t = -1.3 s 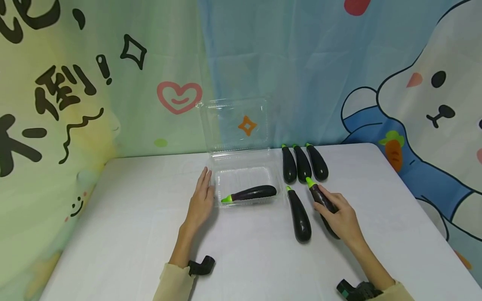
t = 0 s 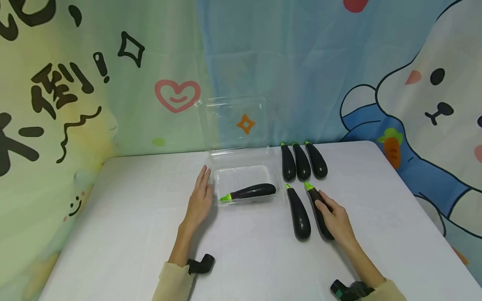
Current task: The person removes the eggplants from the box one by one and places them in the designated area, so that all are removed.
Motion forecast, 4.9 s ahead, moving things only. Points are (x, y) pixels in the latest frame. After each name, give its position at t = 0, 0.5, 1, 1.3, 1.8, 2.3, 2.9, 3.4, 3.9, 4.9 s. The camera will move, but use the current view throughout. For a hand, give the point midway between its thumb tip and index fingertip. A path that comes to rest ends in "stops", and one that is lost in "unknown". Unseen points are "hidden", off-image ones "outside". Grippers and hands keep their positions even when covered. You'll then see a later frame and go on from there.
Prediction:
right hand: (322, 193) (320, 193) (319, 194) (319, 194) (325, 182) (299, 177) (264, 188) (251, 185) (247, 187) (240, 191)

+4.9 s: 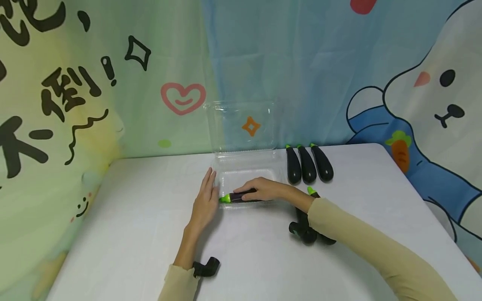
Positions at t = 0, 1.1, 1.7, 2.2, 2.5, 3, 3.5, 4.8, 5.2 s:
dark purple eggplant with green stem: (248, 196) (261, 178) (288, 182) (306, 183) (315, 179) (329, 184) (339, 197) (351, 213) (349, 213)
right hand: (244, 194) (259, 178) (288, 179) (307, 175) (316, 175) (329, 180) (341, 188) (353, 203) (353, 203)

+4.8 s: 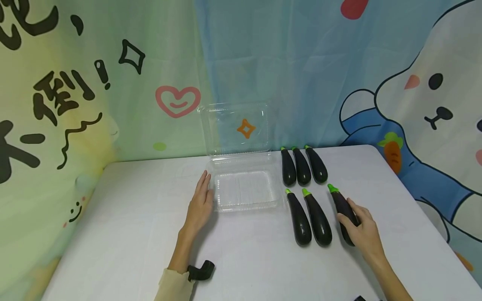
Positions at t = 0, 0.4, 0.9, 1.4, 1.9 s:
dark purple eggplant with green stem: (345, 214) (343, 214) (336, 214) stops

